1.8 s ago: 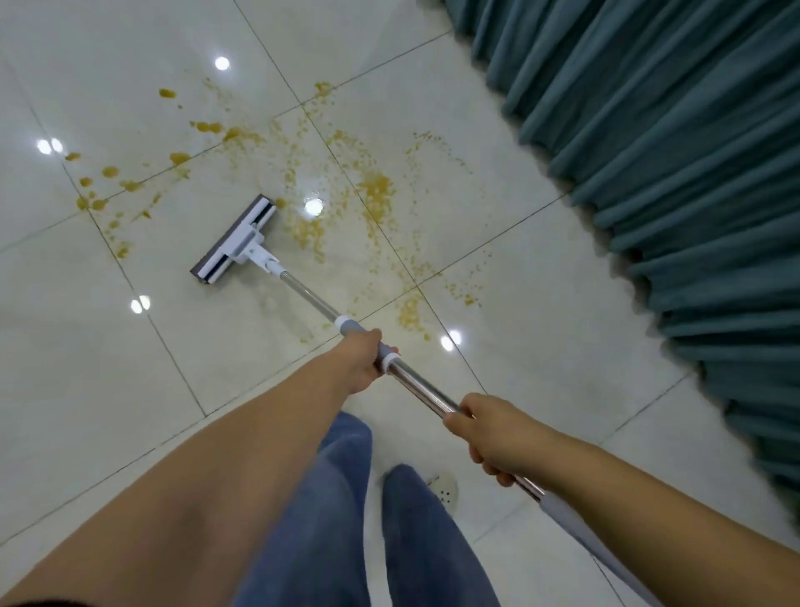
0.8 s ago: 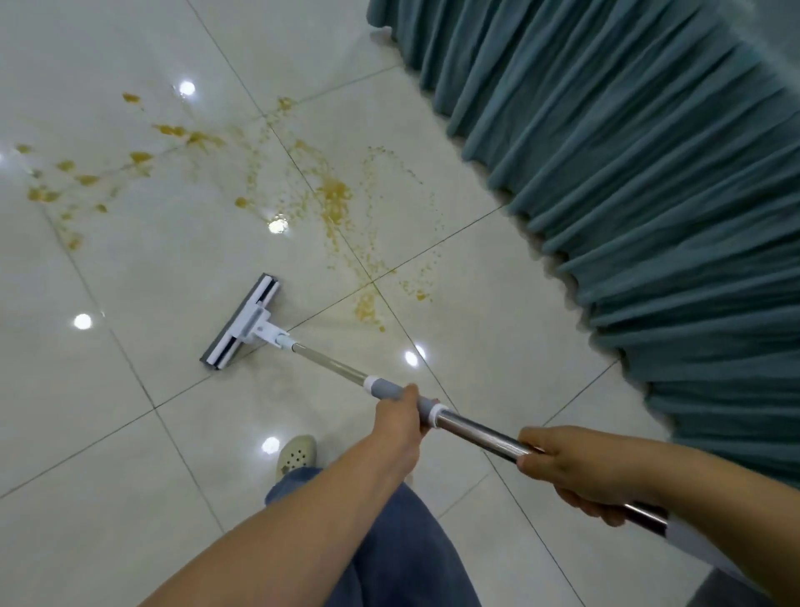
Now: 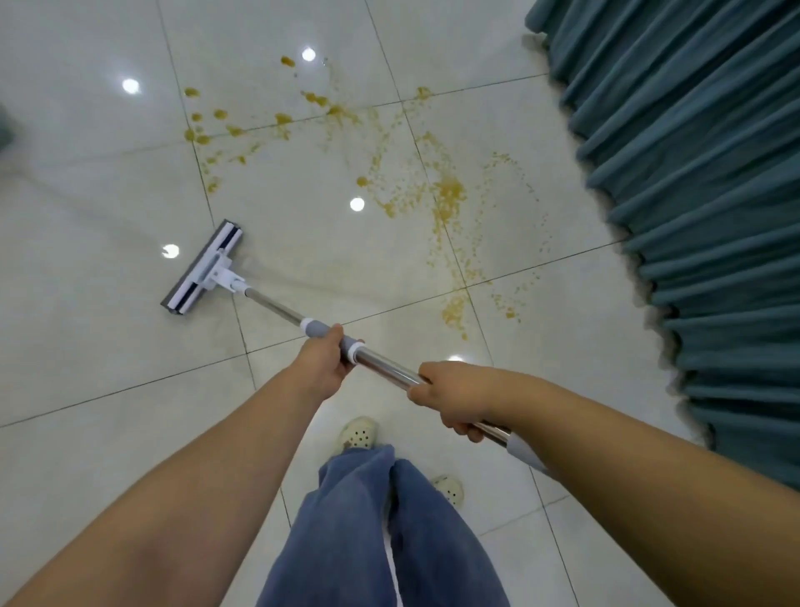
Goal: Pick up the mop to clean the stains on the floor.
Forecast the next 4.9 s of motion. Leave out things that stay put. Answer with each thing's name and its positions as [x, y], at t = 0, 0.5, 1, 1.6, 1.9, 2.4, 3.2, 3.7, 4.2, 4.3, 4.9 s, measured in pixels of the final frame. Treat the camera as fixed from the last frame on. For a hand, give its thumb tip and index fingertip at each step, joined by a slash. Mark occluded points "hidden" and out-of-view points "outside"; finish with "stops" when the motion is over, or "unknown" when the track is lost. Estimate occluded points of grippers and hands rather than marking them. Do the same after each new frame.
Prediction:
white sponge mop with metal handle: [356, 352] [533, 474] outside [730, 481] [692, 352] [662, 295] outside outside outside outside outside
left hand: [343, 326]/[339, 337] [501, 438]/[499, 437] outside/[722, 601] [695, 446]/[678, 435] [662, 331]/[651, 328] [638, 281]/[616, 284] outside outside [788, 388]/[769, 393] [771, 396]/[774, 399] outside
right hand: [408, 390]/[419, 399] [624, 545]/[619, 551] outside outside [777, 404]/[764, 415] [731, 328]/[734, 342] outside outside outside outside outside

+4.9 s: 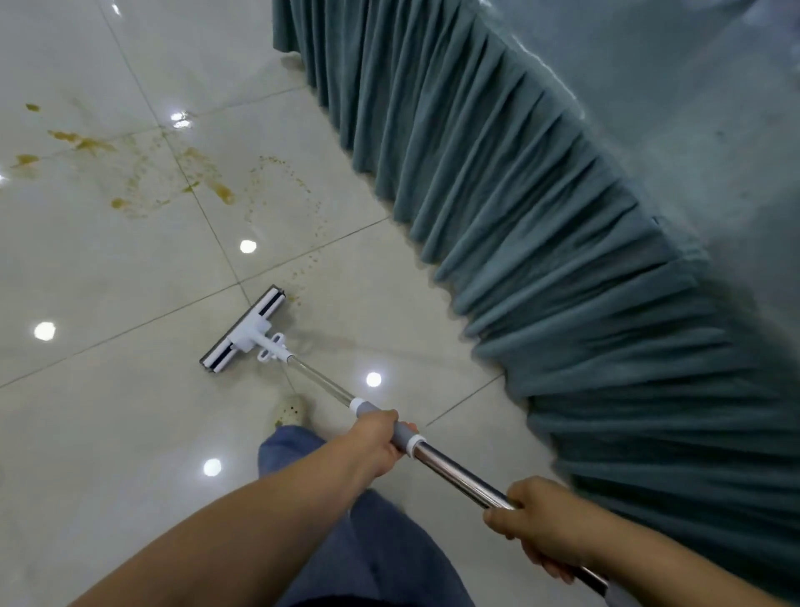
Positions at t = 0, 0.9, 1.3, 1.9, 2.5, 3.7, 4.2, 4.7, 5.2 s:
white sponge mop with metal handle: [416, 446] [276, 338] [180, 250] [254, 250] [460, 343] [272, 128] [240, 87] [340, 150] [446, 207]
left hand: [398, 415]/[392, 420] [273, 310]/[278, 321] [190, 234]/[190, 244] [258, 240]/[258, 250] [451, 318]/[453, 332] [275, 130]/[276, 136] [246, 94]/[245, 97] [341, 153]/[343, 160] [440, 202]/[442, 212]
right hand: [479, 510]/[503, 526] [301, 367]/[303, 397] [189, 267]/[188, 289] [283, 262]/[279, 283] [518, 378]/[531, 398] [290, 127]/[290, 138] [252, 85]/[252, 94] [365, 149]/[367, 158] [488, 214]/[504, 215]

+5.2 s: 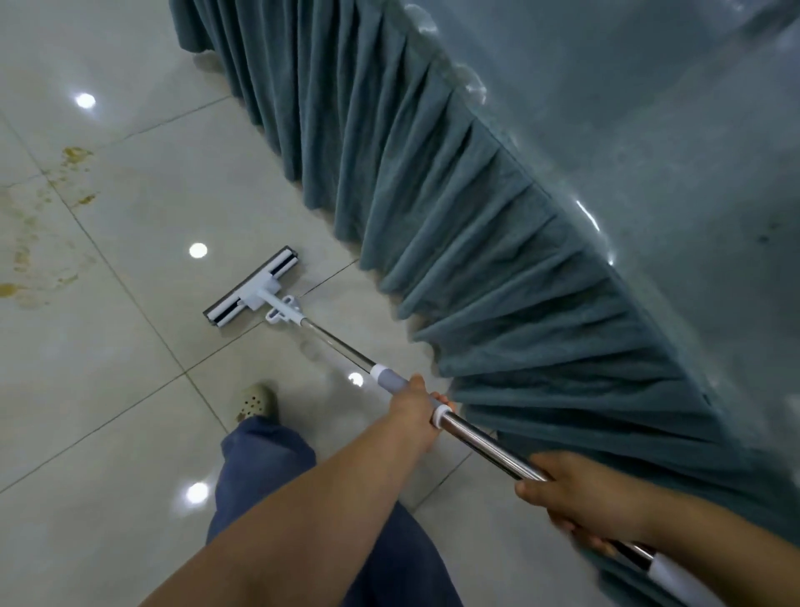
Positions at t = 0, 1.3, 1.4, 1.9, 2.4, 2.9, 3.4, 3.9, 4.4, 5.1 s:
white sponge mop with metal handle: [442, 417] [183, 249] [215, 293] [374, 472] [227, 390] outside outside outside outside outside
left hand: [429, 372]/[434, 392] [199, 229]/[198, 244] [235, 268]/[231, 285] [387, 433]/[378, 443] [250, 359]/[238, 368] outside outside outside [14, 327]/[16, 348] outside
right hand: [512, 485]/[536, 494] [193, 283]/[206, 300] [225, 342]/[239, 351] [444, 559]/[476, 548] [267, 439]/[313, 427] outside outside outside outside outside

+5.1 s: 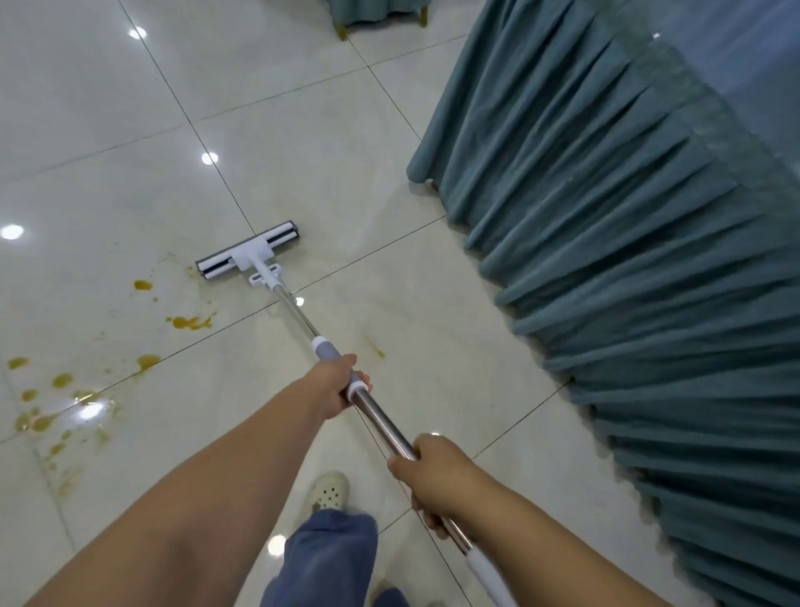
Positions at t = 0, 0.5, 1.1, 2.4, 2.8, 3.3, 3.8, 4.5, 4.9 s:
white sponge mop with metal handle: [359, 393] [407, 429] outside outside outside [460, 486] [313, 314] [484, 535] outside
left hand: [358, 361]/[357, 369] [401, 396]/[402, 406] outside outside outside [446, 430]/[445, 442] [313, 287]/[311, 299] [471, 480]/[467, 492] outside
right hand: [390, 455]/[402, 466] [450, 498]/[456, 503] outside outside outside [527, 591]/outside [333, 365]/[342, 386] outside outside

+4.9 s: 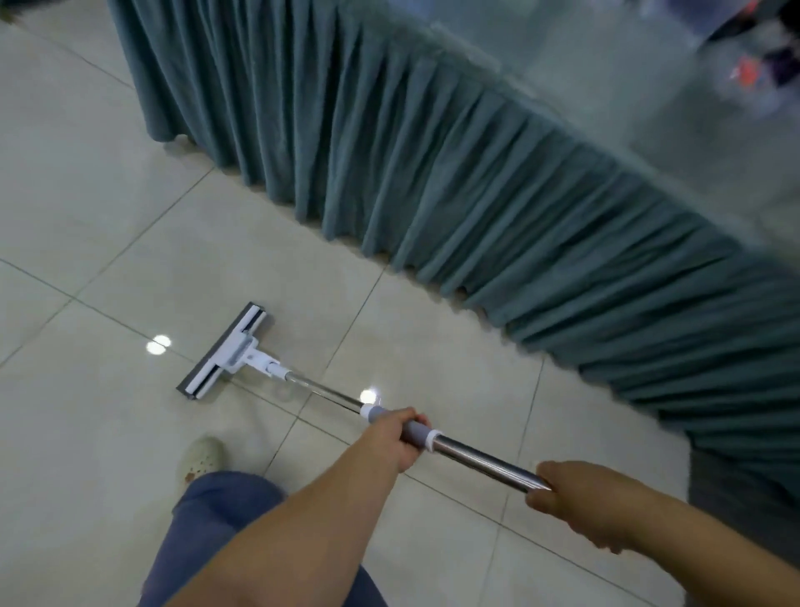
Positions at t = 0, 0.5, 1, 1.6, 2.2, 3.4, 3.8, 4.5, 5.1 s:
white sponge mop with metal handle: [432, 439] [386, 440] outside outside outside outside outside outside outside
left hand: [424, 416]/[417, 413] [377, 413]/[372, 416] [26, 426]/[7, 431] outside outside outside outside outside outside
right hand: [519, 484]/[533, 487] [471, 471]/[496, 451] [3, 480]/[67, 454] outside outside outside outside outside unknown

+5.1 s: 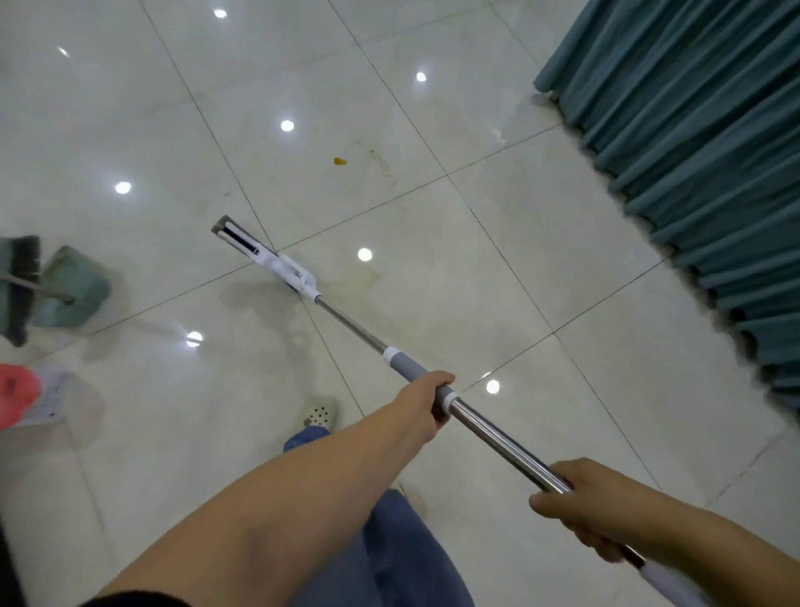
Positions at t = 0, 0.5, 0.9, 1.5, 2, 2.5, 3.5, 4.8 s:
white sponge mop with metal handle: [451, 403] [278, 249] [231, 198] [373, 290] [619, 407] [615, 352] [424, 92] [690, 308]
left hand: [458, 381]/[446, 390] [279, 233]/[277, 237] [240, 196]/[238, 199] [368, 285]/[363, 290] [600, 390]/[575, 395] [595, 339]/[572, 340] [415, 100]/[416, 102] [672, 301]/[662, 302]

